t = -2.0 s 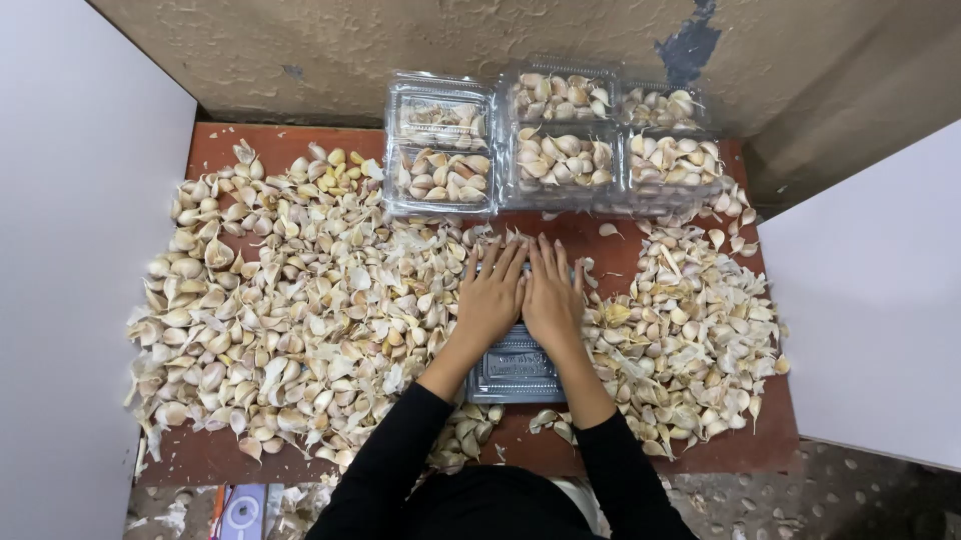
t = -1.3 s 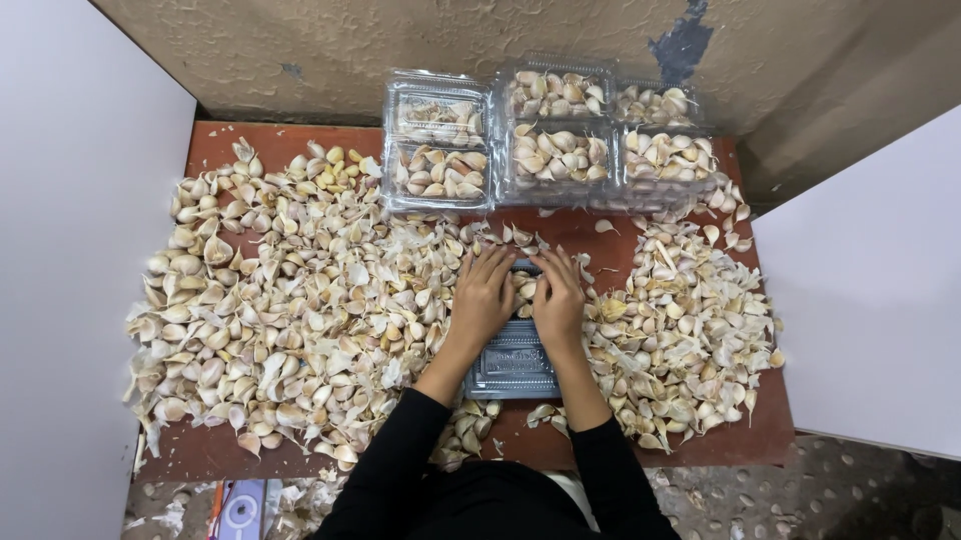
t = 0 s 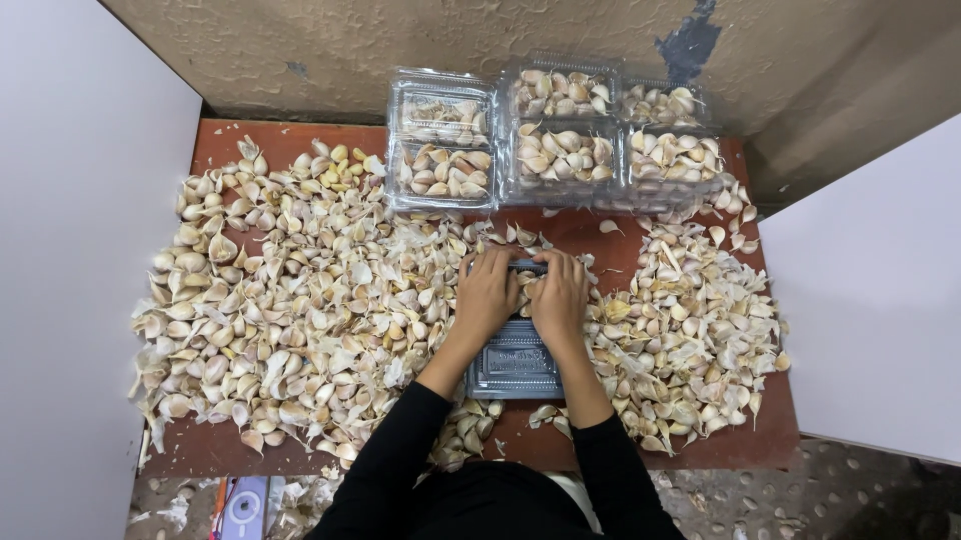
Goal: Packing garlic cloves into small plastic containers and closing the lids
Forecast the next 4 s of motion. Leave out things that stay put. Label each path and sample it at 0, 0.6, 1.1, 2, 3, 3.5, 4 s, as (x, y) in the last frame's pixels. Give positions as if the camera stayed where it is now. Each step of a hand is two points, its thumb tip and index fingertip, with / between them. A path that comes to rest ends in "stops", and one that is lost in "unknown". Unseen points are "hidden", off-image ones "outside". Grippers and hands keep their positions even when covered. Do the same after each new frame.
right hand: (545, 283)/(536, 263) (546, 284)/(537, 263) (550, 281)/(546, 263) (566, 280)/(570, 268) stops

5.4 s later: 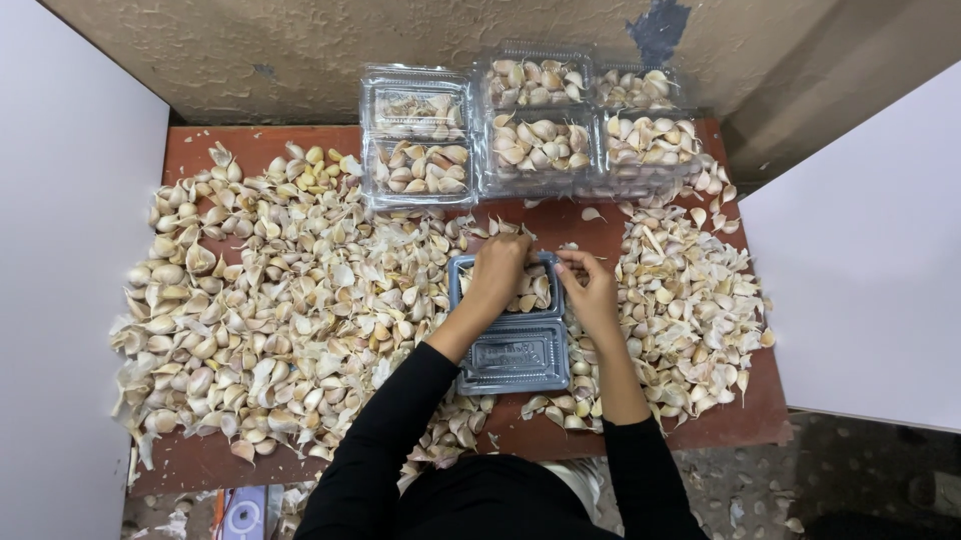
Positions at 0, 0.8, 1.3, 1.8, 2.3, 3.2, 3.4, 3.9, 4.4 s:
clear plastic clamshell container filled with garlic: (509, 318) (509, 318) (509, 318) (511, 319) (446, 256) (409, 129) stops
left hand: (524, 257)/(527, 258) (529, 255)/(529, 253) (464, 264)/(447, 271) (461, 306)/(462, 279) (388, 259)/(377, 215) (373, 126)/(361, 82) (389, 124)/(382, 78) (384, 123)/(373, 74) (411, 220)/(387, 174)
right hand: (555, 268)/(557, 255) (560, 273)/(555, 257) (558, 295)/(559, 283) (561, 288)/(558, 274) (507, 262)/(515, 209) (417, 147)/(422, 106) (401, 132)/(413, 92) (401, 130)/(410, 89) (454, 237)/(439, 211)

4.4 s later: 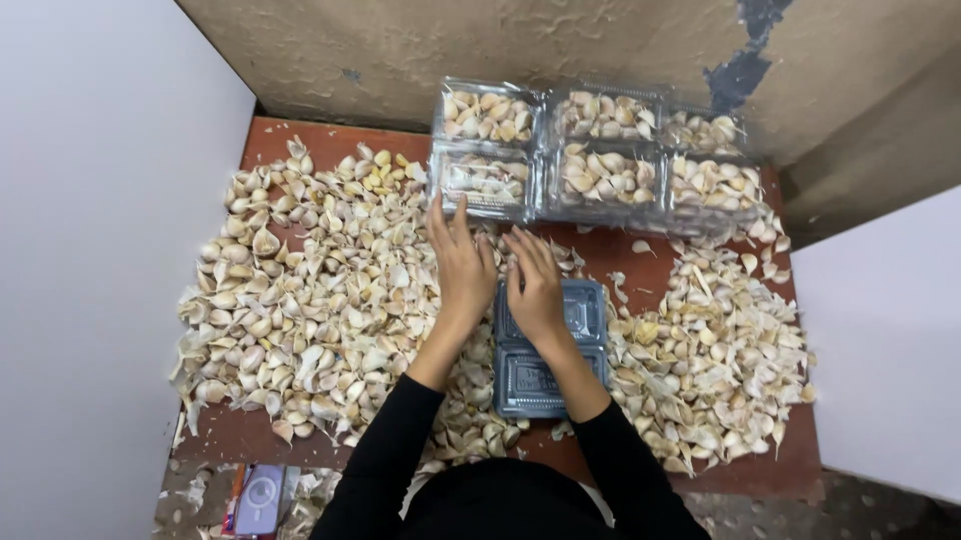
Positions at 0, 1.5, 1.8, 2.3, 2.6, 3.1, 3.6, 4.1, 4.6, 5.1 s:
left hand: (477, 240)/(463, 195) (418, 301)/(407, 276) (421, 272)/(415, 252) (414, 278)/(400, 245) (421, 276)/(416, 250) (449, 272)/(442, 251) (404, 248)/(413, 241) (449, 263)/(448, 252) (432, 252)/(431, 265) (428, 258)/(433, 259)
right hand: (513, 261)/(502, 235) (449, 257)/(452, 253) (433, 239)/(438, 242) (461, 254)/(450, 244) (431, 278)/(436, 246) (435, 278)/(432, 257) (460, 257)/(447, 249) (449, 256)/(449, 271) (460, 257)/(451, 244) (472, 251)/(462, 234)

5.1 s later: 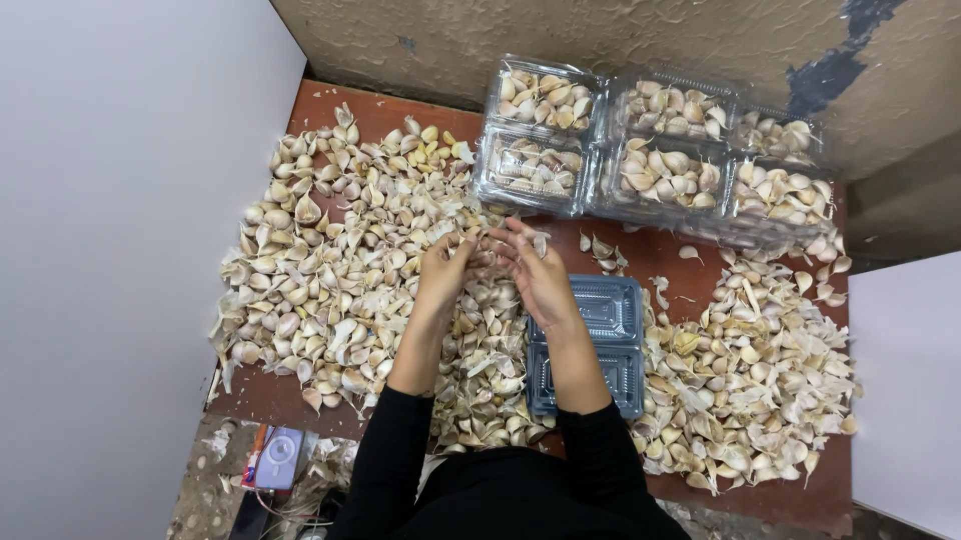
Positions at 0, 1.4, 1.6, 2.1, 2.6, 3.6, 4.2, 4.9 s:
handful of garlic cloves: (480, 251) (404, 248) (411, 250) (424, 256) (470, 264) (470, 267) (429, 263) (482, 256)
left hand: (472, 242)/(477, 243) (384, 230)/(398, 233) (390, 230)/(405, 236) (410, 235)/(419, 236) (454, 232)/(474, 236) (454, 243)/(472, 241) (413, 241)/(425, 243) (466, 241)/(483, 233)
right hand: (520, 240)/(510, 221) (440, 279)/(442, 233) (440, 277)/(440, 237) (502, 222)/(484, 216) (475, 241)/(471, 232) (496, 231)/(477, 221) (498, 247)/(492, 227) (485, 239)/(488, 224)

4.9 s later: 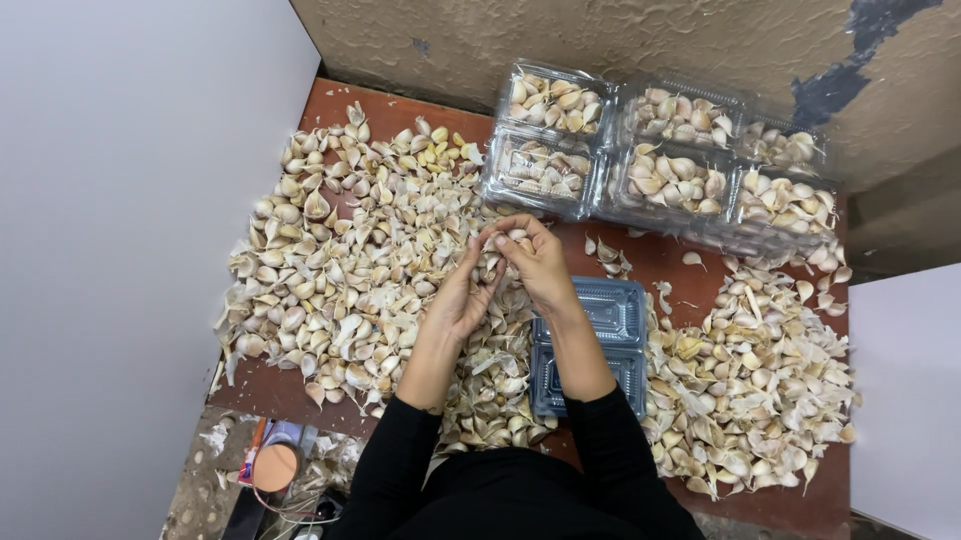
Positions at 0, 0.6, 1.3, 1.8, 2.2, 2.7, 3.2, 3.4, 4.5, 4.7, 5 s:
handful of garlic cloves: (490, 255) (457, 261) (473, 274) (474, 281) (484, 275) (483, 279) (518, 282) (548, 290) (595, 292) (591, 293) (589, 300)
left hand: (473, 239)/(490, 233) (449, 247)/(455, 241) (464, 245)/(478, 250) (466, 247)/(486, 246) (473, 249)/(490, 247) (472, 248)/(491, 247) (521, 248)/(535, 253) (560, 252)/(569, 267) (620, 307)/(628, 290) (611, 311)/(619, 294) (610, 315)/(615, 294)
right hand: (493, 237)/(497, 223) (525, 235)/(515, 216) (484, 238)/(475, 227) (527, 234)/(511, 217) (527, 220)/(500, 225) (523, 221)/(500, 211) (568, 245)/(564, 247) (604, 260)/(584, 267) (628, 283)/(606, 274) stops

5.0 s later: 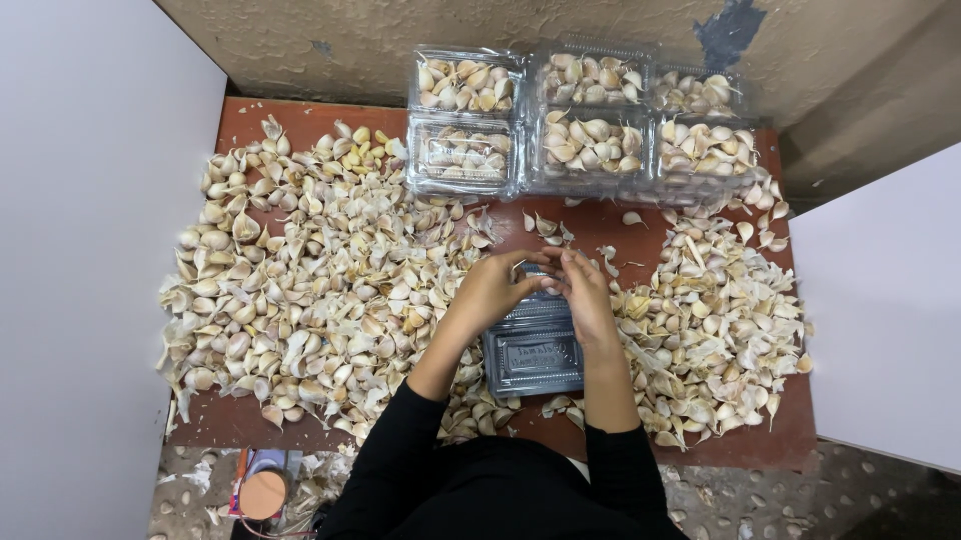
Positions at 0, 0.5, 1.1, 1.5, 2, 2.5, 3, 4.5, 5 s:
left hand: (541, 289)/(545, 267) (534, 273)/(544, 260) (538, 272)/(546, 259) (539, 260)/(537, 263) (536, 250)/(528, 267) (538, 262)/(544, 255) (521, 281)/(537, 249) (484, 294)/(496, 253) (517, 290)/(516, 249)
right hand: (567, 253)/(546, 247) (571, 255)/(552, 249) (566, 258)/(549, 251) (562, 258)/(545, 254) (562, 261)/(545, 256) (547, 265)/(524, 265) (540, 271)/(540, 253) (519, 316)/(515, 284) (532, 310)/(520, 268)

